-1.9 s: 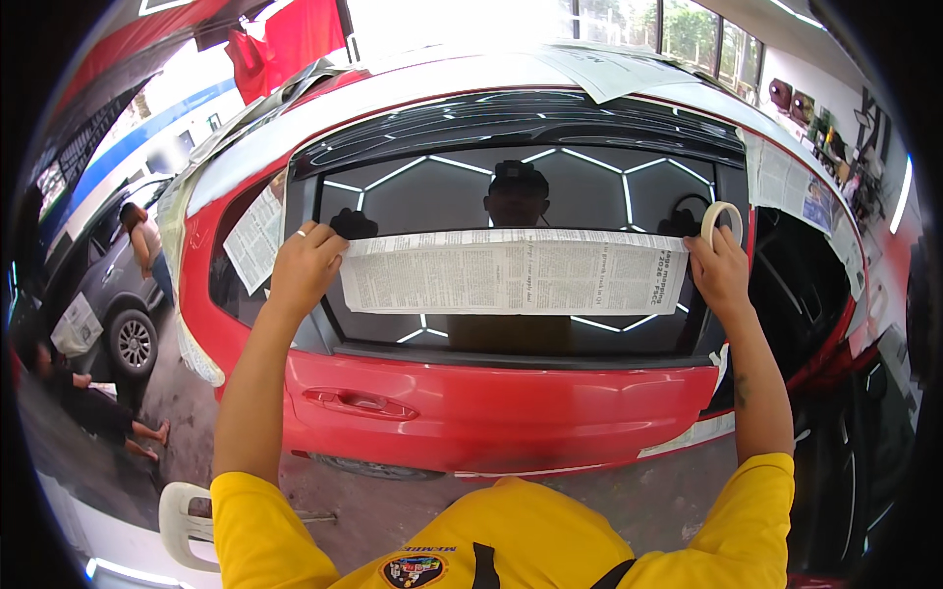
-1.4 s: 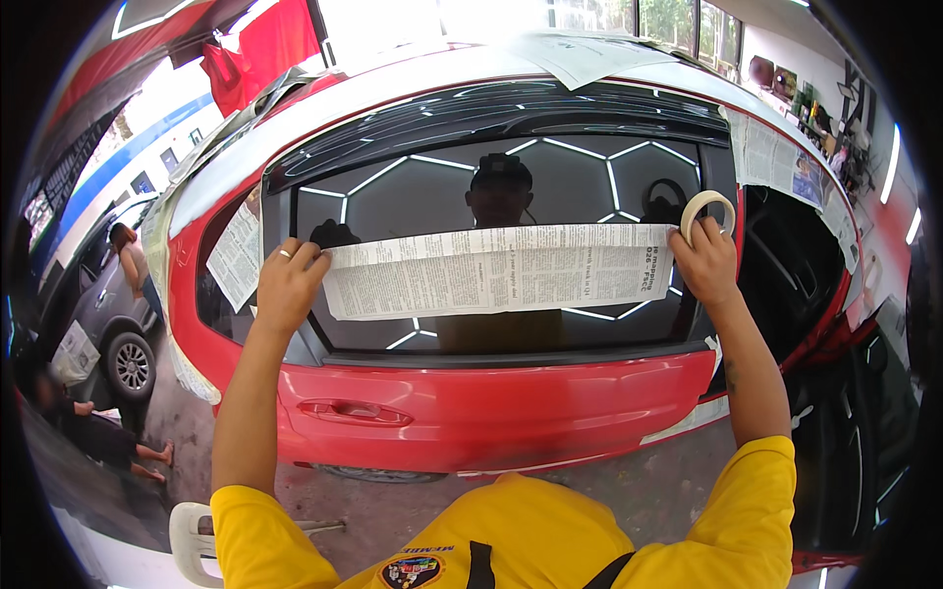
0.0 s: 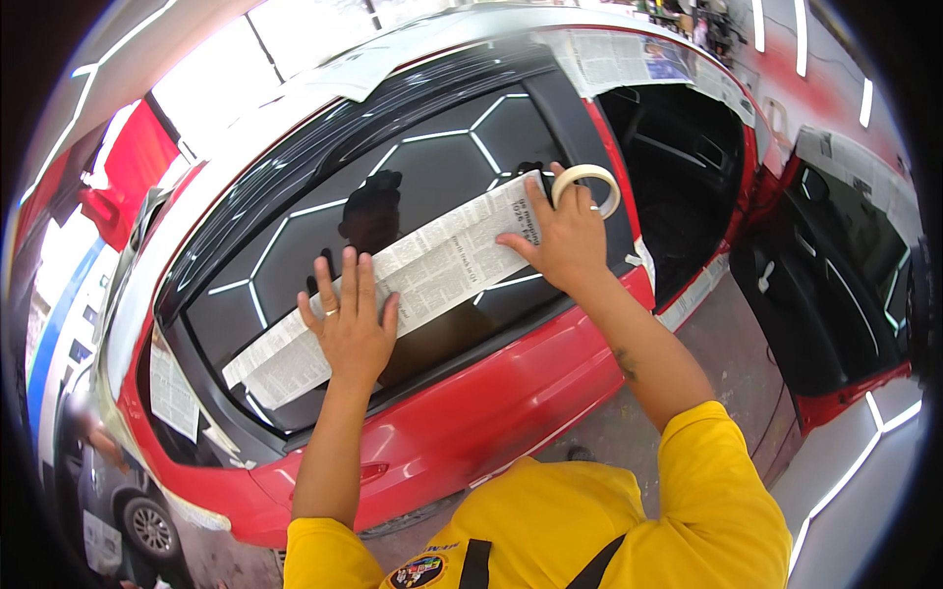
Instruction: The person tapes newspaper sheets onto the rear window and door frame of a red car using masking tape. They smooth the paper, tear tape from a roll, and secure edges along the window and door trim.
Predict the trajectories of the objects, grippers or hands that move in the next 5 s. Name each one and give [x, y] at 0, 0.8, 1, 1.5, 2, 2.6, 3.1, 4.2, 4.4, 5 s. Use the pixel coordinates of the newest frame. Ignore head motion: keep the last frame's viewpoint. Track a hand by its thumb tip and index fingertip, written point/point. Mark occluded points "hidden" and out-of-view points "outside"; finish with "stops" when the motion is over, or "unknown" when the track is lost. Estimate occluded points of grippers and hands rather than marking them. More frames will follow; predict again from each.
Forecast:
long newspaper strip: [401, 284] [416, 277] [411, 280] [413, 279] [394, 283] [394, 295] [394, 295] [366, 308] [364, 307] [374, 296]
roll of masking tape: [585, 193] [570, 201] [570, 201] [596, 211] [455, 275] [595, 202] [594, 202] [375, 227] [373, 223] [367, 232]
right hand: [506, 237]/[533, 179] [491, 246]/[529, 183] [490, 246]/[528, 183] [510, 242]/[545, 182] [386, 313]/[381, 253] [522, 219]/[527, 176] [521, 221]/[525, 179] [390, 265]/[382, 252] [391, 264]/[377, 248] [375, 279]/[367, 263]

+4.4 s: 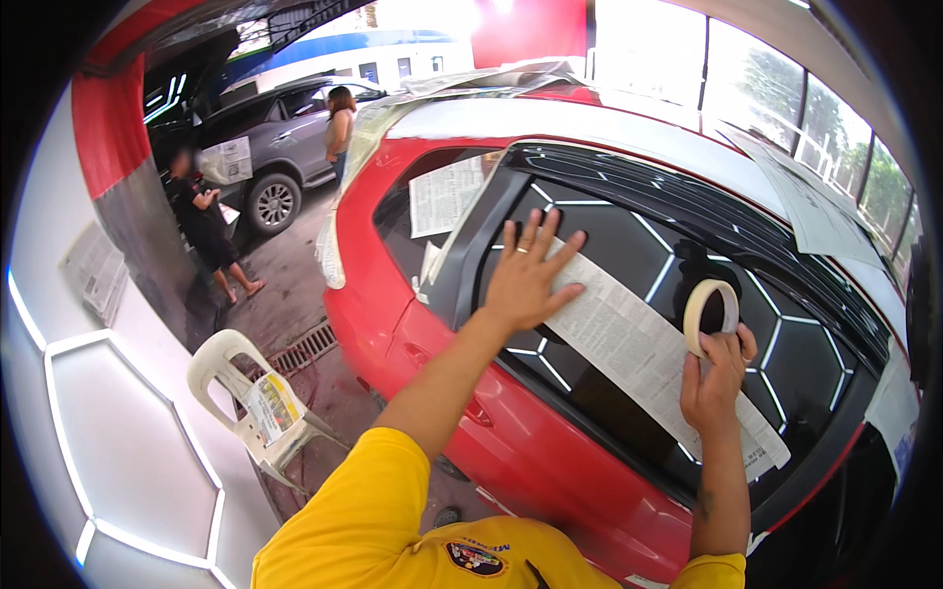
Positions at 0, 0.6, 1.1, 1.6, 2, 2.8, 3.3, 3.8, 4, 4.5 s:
long newspaper strip: [637, 346] [658, 356] [642, 343] [640, 341] [641, 342] [630, 337] [630, 339] [635, 350] [638, 353] [640, 358]
roll of masking tape: [712, 317] [700, 314] [714, 320] [714, 324] [709, 327] [687, 341] [683, 349] [680, 347] [685, 345] [732, 400]
left hand: [578, 289]/[579, 236] [674, 356]/[681, 316] [690, 359]/[688, 329] [687, 343]/[691, 329] [672, 344]/[669, 332] [531, 223]/[530, 224] [533, 230]/[529, 228] [590, 301]/[551, 229] [591, 305]/[536, 224] [581, 305]/[533, 226]
right hand: [686, 352]/[696, 334] [666, 344]/[679, 331] [681, 346]/[688, 331] [683, 346]/[693, 330] [678, 350]/[692, 354] [697, 344]/[721, 324] [697, 346]/[721, 325] [692, 346]/[704, 330] [691, 350]/[699, 334] [711, 403]/[701, 366]

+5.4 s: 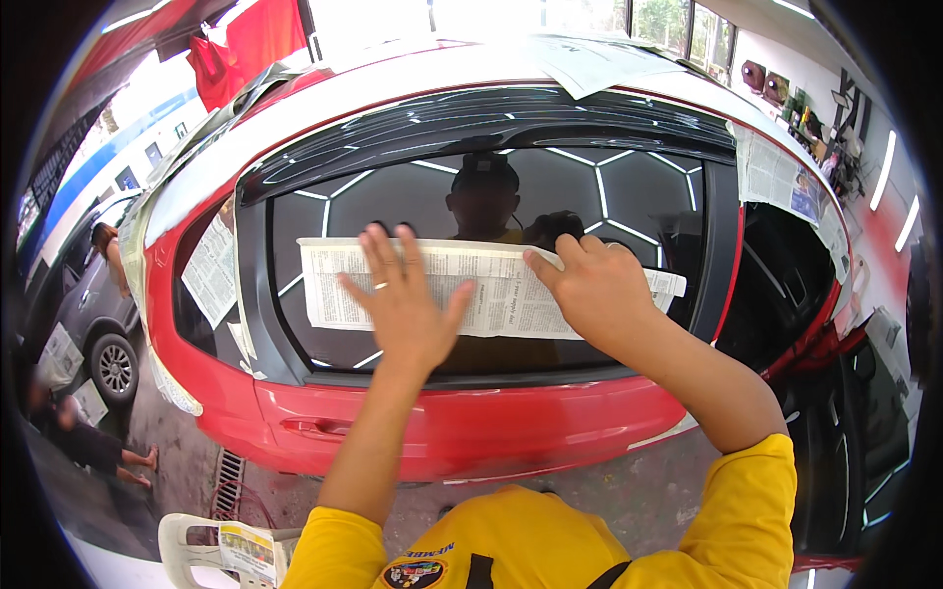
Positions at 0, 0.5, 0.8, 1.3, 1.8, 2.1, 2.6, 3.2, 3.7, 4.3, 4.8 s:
long newspaper strip: [491, 290] [508, 296] [515, 295] [515, 290] [519, 293] [531, 293] [532, 297] [497, 296] [453, 266] [512, 200] [494, 198]
roll of masking tape: [677, 300] [712, 313] [708, 297] [705, 294] [694, 287] [694, 282] [726, 340] [715, 378] [690, 301] [594, 315] [700, 333]
left hand: [461, 282]/[393, 228] [506, 297]/[460, 235] [497, 293]/[457, 232] [496, 290]/[453, 231] [584, 318]/[590, 260] [648, 322]/[663, 271] [651, 323]/[667, 269] [404, 343]/[397, 293] [377, 315]/[377, 300] [505, 301]/[503, 253] [444, 292]/[412, 241]
right hand: [565, 282]/[533, 253] [708, 329]/[700, 314] [702, 311]/[691, 294] [702, 305]/[687, 282] [697, 304]/[682, 276] [695, 298]/[682, 274] [738, 330]/[736, 322] [648, 380]/[677, 343] [624, 285]/[623, 267] [516, 304]/[527, 253] [655, 301]/[675, 269]

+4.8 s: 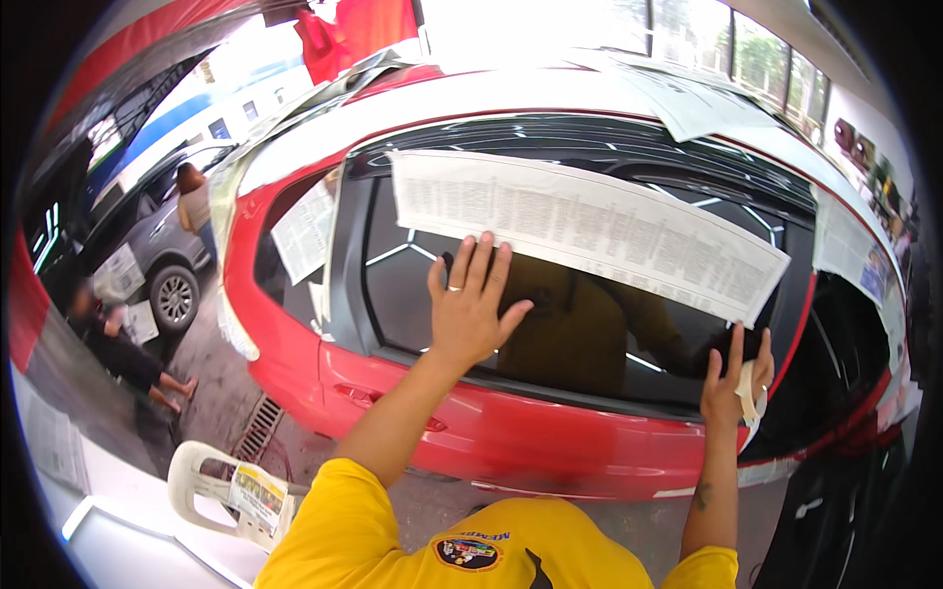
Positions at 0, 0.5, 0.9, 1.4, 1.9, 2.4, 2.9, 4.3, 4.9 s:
long newspaper strip: [586, 224] [578, 222] [578, 221] [568, 238] [605, 381] outside outside outside outside
roll of masking tape: [750, 392] [758, 388] [696, 412] [608, 345] [628, 482] hidden outside outside outside
left hand: [525, 302]/[505, 248] [392, 237]/[398, 226] [397, 237]/[404, 222] [370, 261]/[378, 252] [518, 426]/[516, 397] outside outside unknown
right hand: [716, 352]/[740, 324] [718, 351]/[742, 322] [646, 361]/[666, 342] [518, 291]/[522, 269] [499, 487]/[517, 493] unknown

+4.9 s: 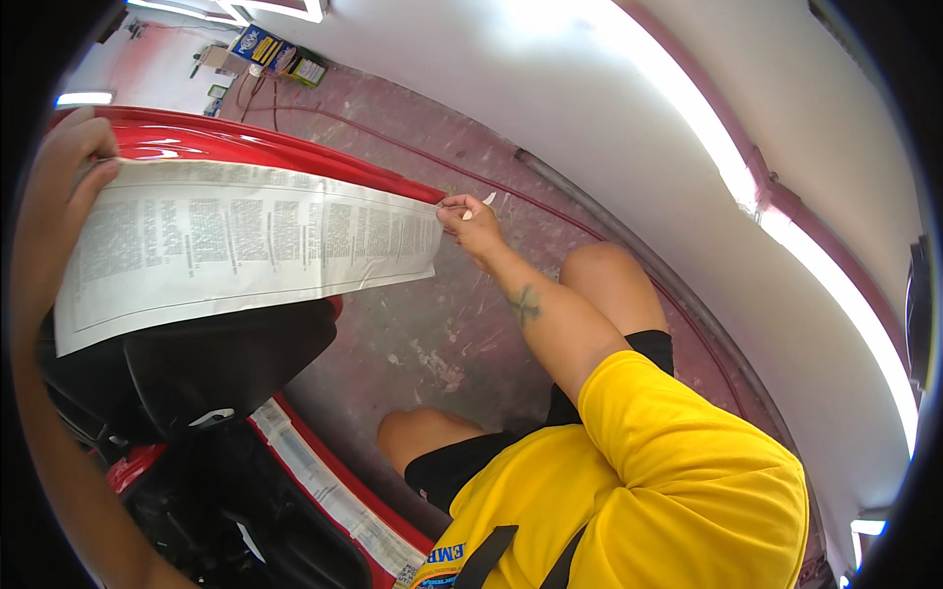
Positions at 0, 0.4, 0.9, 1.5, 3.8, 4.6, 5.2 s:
long newspaper strip: [265, 243] [277, 423] [306, 466] [331, 459] [251, 236] [273, 233] [270, 237]
roll of masking tape: [476, 212] [394, 73] [364, 87] [488, 135] [476, 213] [476, 217] [487, 215]
left hand: [100, 166]/[95, 159] [180, 569]/[149, 541] [205, 547]/[203, 525] [231, 540]/[211, 522] [63, 157]/[60, 147] [91, 176]/[86, 159] [94, 185]/[89, 168]
right hand: [435, 215]/[441, 205] [304, 119]/[318, 101] [316, 137]/[335, 140] [444, 165]/[453, 163] [437, 218]/[436, 220] [430, 198]/[433, 202] [438, 199]/[447, 201]

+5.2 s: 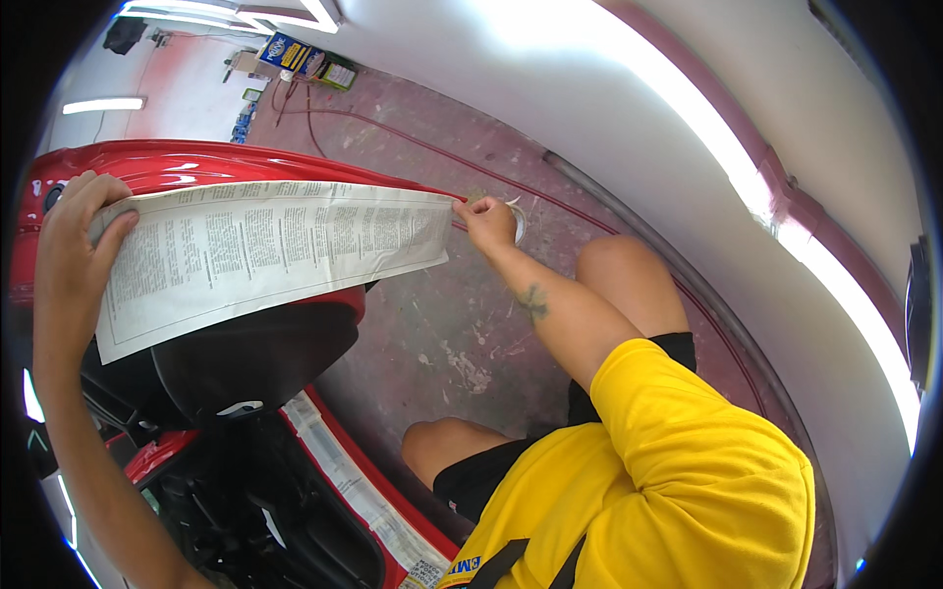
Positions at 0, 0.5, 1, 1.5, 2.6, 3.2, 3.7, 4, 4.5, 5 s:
long newspaper strip: [287, 250] [281, 243] [278, 230] [277, 221] [267, 229] [276, 280] [263, 214] [259, 214] [253, 221] [261, 233]
roll of masking tape: [510, 221] [505, 191] [501, 182] [493, 180] [478, 178] [468, 165] [463, 161] [420, 133] [417, 141] [442, 150]
left hand: [116, 214]/[110, 198] [125, 190]/[109, 184] [126, 179]/[113, 176] [130, 166]/[117, 165] [131, 165]/[119, 162] [150, 242]/[122, 251] [140, 155]/[123, 154] [144, 153]/[127, 153] [136, 164]/[117, 170] [131, 184]/[117, 180]
right hand: [460, 205]/[469, 207] [451, 199]/[452, 189] [441, 196]/[443, 194] [431, 193]/[434, 185] [419, 193]/[427, 193] [402, 191]/[399, 184] [392, 184]/[394, 170] [351, 180]/[353, 166] [352, 179]/[357, 173] [372, 184]/[378, 161]

